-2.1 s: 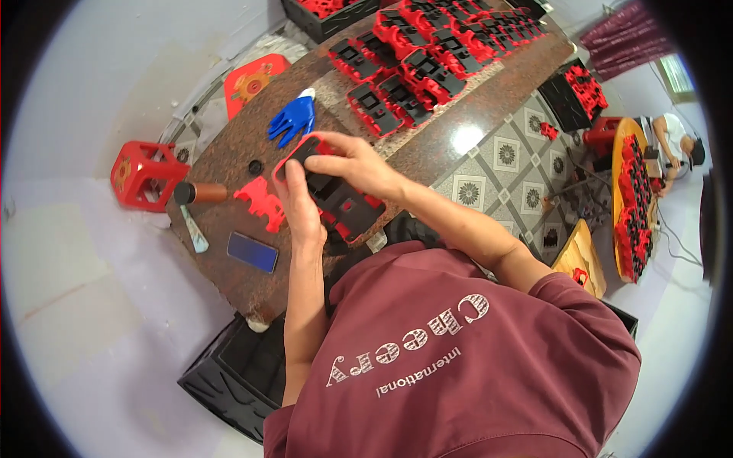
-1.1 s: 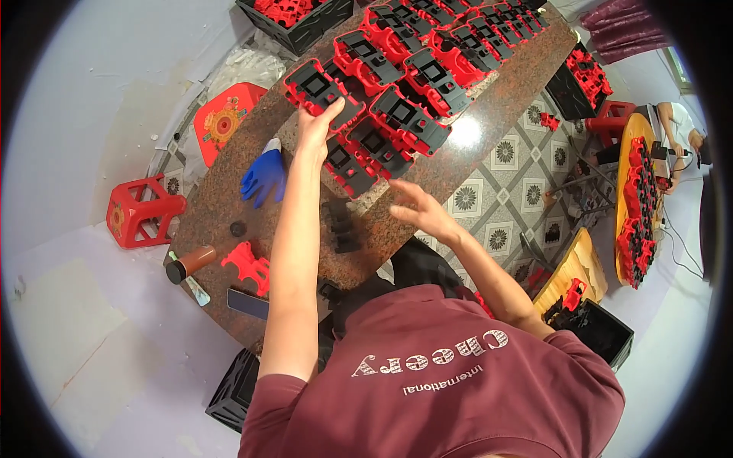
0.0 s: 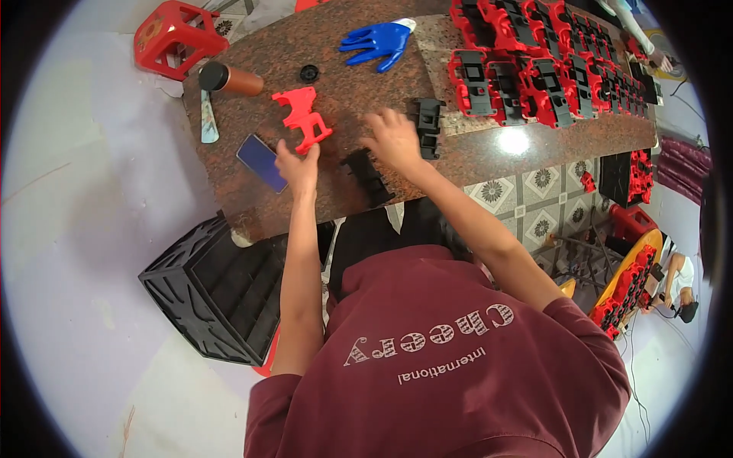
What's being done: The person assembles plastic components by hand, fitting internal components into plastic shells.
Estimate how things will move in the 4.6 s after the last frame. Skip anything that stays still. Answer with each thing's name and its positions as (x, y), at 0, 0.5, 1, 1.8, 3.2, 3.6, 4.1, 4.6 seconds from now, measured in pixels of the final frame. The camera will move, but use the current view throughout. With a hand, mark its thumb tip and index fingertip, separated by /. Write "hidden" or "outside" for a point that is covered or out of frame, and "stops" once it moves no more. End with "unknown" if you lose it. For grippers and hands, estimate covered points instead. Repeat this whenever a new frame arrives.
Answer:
red plastic car shell: (302, 118) (336, 200) (326, 197) (348, 178) (387, 182) (410, 152) (641, 144) (605, 40)
black plastic chassis plate: (428, 126) (428, 126) (429, 123) (374, 184) (388, 179) (402, 153) (638, 145) (600, 36)
left hand: (306, 145)/(276, 144) (275, 160)/(255, 140) (317, 191)/(327, 157) (354, 161)/(348, 124) (375, 145)/(371, 114) (383, 122)/(396, 115) (459, 85)/(439, 76) (472, 98)/(448, 91)
right hand: (362, 142)/(370, 118) (356, 172)/(346, 160) (419, 143)/(429, 121) (387, 165)/(376, 145) (391, 132)/(401, 113) (417, 184)/(426, 155) (630, 168)/(627, 157) (606, 52)/(598, 49)

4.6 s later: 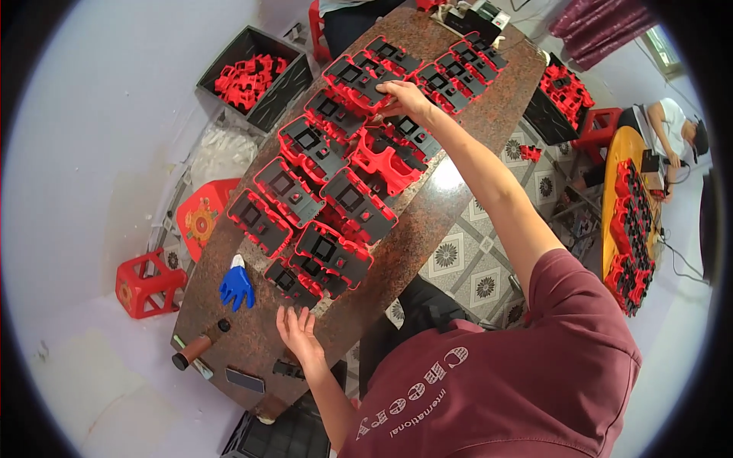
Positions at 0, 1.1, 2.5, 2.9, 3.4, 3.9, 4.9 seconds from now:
black plastic insert: (289, 369) (289, 369) (465, 293) (554, 325) hidden hidden hidden
left hand: (289, 311)/(281, 306) (321, 267)/(283, 284) (471, 303)/(454, 278) (559, 306)/(553, 289) (608, 240)/(604, 215) (621, 181)/(616, 153) (623, 184)/(618, 155)
right hand: (380, 87)/(375, 89) (437, 175)/(443, 157) (472, 333)/(482, 306) (543, 324)/(543, 323) (597, 298)/(604, 299) (630, 260)/(636, 263) (643, 211)/(650, 212)

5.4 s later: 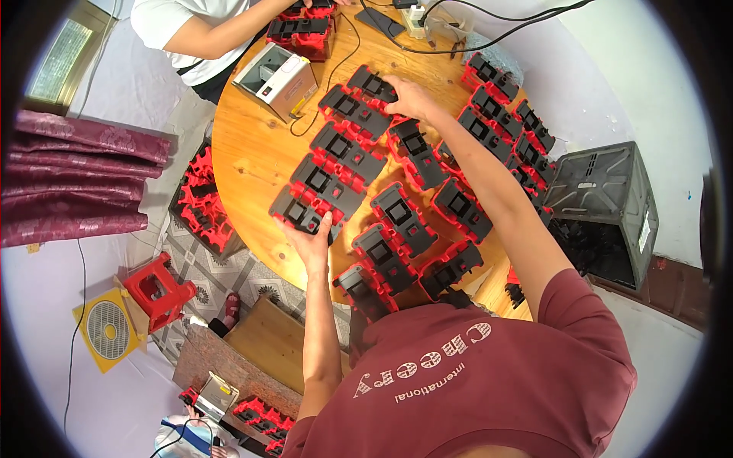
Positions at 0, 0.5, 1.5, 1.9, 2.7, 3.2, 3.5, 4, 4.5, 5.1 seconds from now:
red and black toy car body: (302, 215) (312, 193) (312, 197) (312, 197) (312, 197) (312, 197) (312, 197) (312, 197) hidden hidden
red and black toy car body: (328, 188) (341, 168) (338, 169) (338, 169) (338, 169) (338, 169) (338, 169) (338, 169) hidden hidden
red and black toy car body: (347, 155) (363, 137) (359, 137) (359, 137) (359, 137) (359, 137) (359, 137) (359, 137) hidden hidden
red and black toy car body: (354, 114) (365, 99) (370, 99) (370, 99) (370, 99) (370, 99) (370, 99) (370, 99) hidden hidden
red and black toy car body: (376, 89) (401, 81) stops
red and black toy car body: (403, 219) (403, 219) (386, 240) (386, 226) (395, 222) (395, 222) (395, 222) (396, 227) (349, 104) (354, 108)
red and black toy car body: (384, 258) (384, 258) (374, 284) (376, 277) (376, 277) (376, 277) (376, 277) (371, 279) (308, 151) (312, 143)
red and black toy car body: (364, 292) (364, 292) (349, 310) (305, 274) (286, 225) stops
left hand: (330, 214)/(274, 215) (337, 191)/(282, 193) (353, 302)/(322, 292) (298, 266)/(279, 262) (372, 198)/(342, 171) (376, 154)/(369, 127) (373, 179)/(332, 156) (397, 290)/(355, 276) (343, 156)/(306, 151) (325, 145)/(303, 150)
right hand: (388, 108)/(384, 77) (378, 114)/(371, 97) (399, 281)/(395, 249) (402, 263)/(395, 229) (402, 176)/(409, 145) (411, 186)/(412, 156) (417, 196)/(417, 166) (420, 239)/(401, 229) (367, 141)/(362, 97) (414, 135)/(406, 90)

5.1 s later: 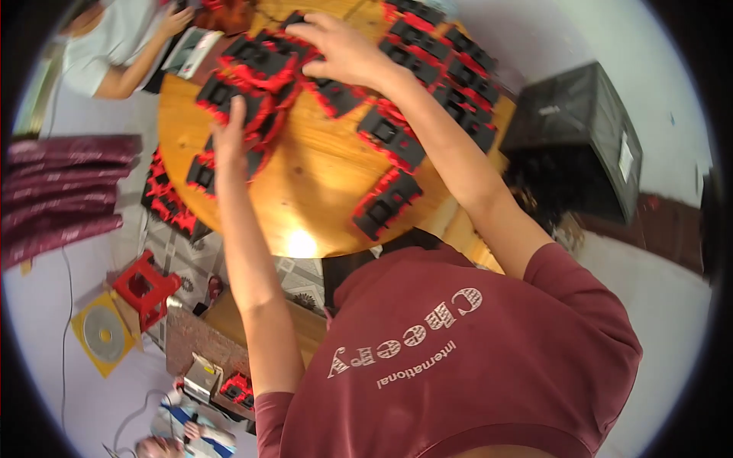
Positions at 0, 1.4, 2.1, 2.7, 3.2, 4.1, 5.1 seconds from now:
red and black toy car body: (387, 203) (387, 203) (387, 203) (364, 230) (306, 181) (304, 194) (298, 197)
red and black toy car body: (392, 137) (383, 137) (348, 155) (331, 140) (331, 140) (331, 140) (319, 141)
red and black toy car body: hidden (213, 152) (218, 140) stops
left hand: (238, 97)/(229, 110) (224, 142)/(202, 155) (226, 139)/(201, 156) (362, 264)/(344, 218) (327, 191)/(282, 195) (328, 207)/(284, 203) (324, 208)/(280, 206)
right hand: (310, 66)/(293, 28) (394, 159)/(393, 121) (367, 172)/(358, 144) (338, 107)/(339, 81) (352, 119)/(347, 94) (367, 151)/(356, 138) (334, 171)/(325, 141)

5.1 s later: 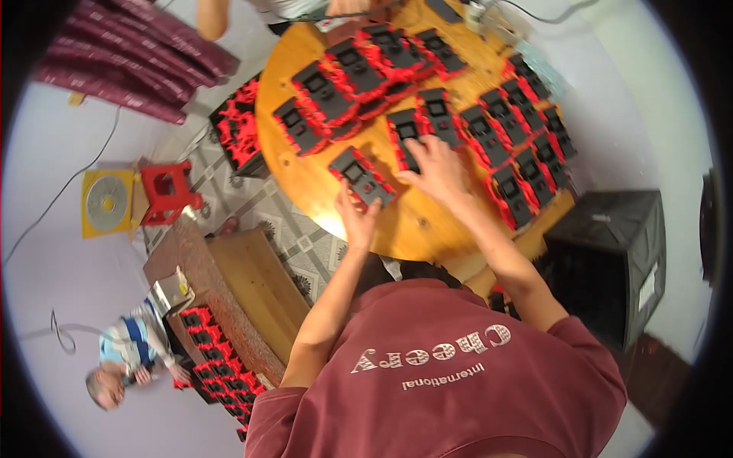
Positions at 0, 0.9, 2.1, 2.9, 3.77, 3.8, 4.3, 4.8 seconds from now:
red and black toy car body: (362, 179) (377, 158) (382, 143) stops
red and black toy car body: (408, 140) (407, 141) (413, 124) stops
bunch of three red and black toy car bodies: (530, 177) (530, 177) (526, 201) (371, 250) (320, 219) (324, 216) (331, 212) (335, 197)
left hand: (378, 201)/(342, 179) (411, 187)/(370, 157) (510, 225)/(489, 201) (356, 288)/(331, 262) (303, 247)/(291, 228) (307, 245)/(295, 226) (316, 239)/(300, 226) (316, 219)/(295, 206)
right hand: (405, 173)/(411, 144) (434, 149)/(439, 136) (542, 209)/(560, 203) (404, 253)/(428, 230) (351, 217)/(379, 200) (356, 216)/(385, 199) (358, 206)/(393, 180) (416, 164)/(447, 152)

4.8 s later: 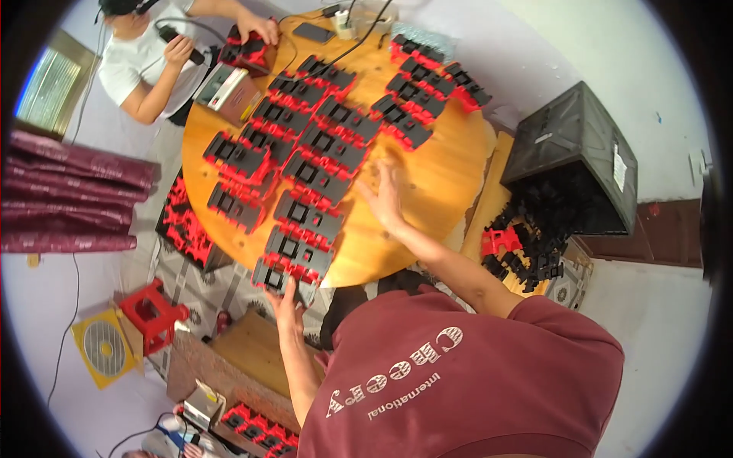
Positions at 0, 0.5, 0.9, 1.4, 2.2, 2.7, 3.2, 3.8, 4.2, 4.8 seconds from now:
red and black toy car body: (348, 120) (348, 120) (346, 115) (363, 98) (375, 93) stops
red and black toy car body: (316, 177) (316, 177) (316, 177) (331, 150) (338, 145) stops
red and black toy car body: (332, 148) (332, 148) (332, 148) (349, 123) (355, 118) stops
bunch of three red and black toy car bodies: (298, 252) (296, 253) (298, 245) (301, 219) (311, 210) stops
red and black toy car body: (401, 123) (412, 138) (419, 145) (419, 145) (426, 158) (402, 166) stops
red and black toy car body: (416, 97) (416, 97) (416, 97) (416, 97) (440, 129) (420, 138) stops
red and black toy car body: (467, 87) (467, 87) (467, 87) (467, 87) (467, 87) (465, 84) (404, 224) (382, 215) (380, 208) (381, 202)
red and black toy car body: (426, 79) (426, 79) (426, 79) (426, 79) (426, 79) (426, 79) (426, 79) (397, 85) stops
red and black toy car body: (417, 53) (417, 53) (417, 53) (417, 53) (417, 53) (417, 53) (417, 53) (417, 53) (414, 55) (441, 121)
left hand: (292, 279)/(268, 277) (291, 280)/(268, 279) (290, 272)/(269, 272) (292, 242)/(274, 239) (445, 165)/(402, 158) (416, 177)/(372, 187) (411, 226)/(393, 227) (385, 218)/(360, 221) (382, 213)/(359, 214) (381, 202)/(366, 205)
right hand: (354, 187)/(376, 161) (411, 168)/(420, 134) (353, 134)/(356, 103) (374, 110)/(378, 85) (448, 159)/(457, 127) (465, 108)/(480, 80) (433, 248)/(422, 207) (408, 109)/(410, 76) (425, 72)/(427, 47) (459, 147)/(457, 116)

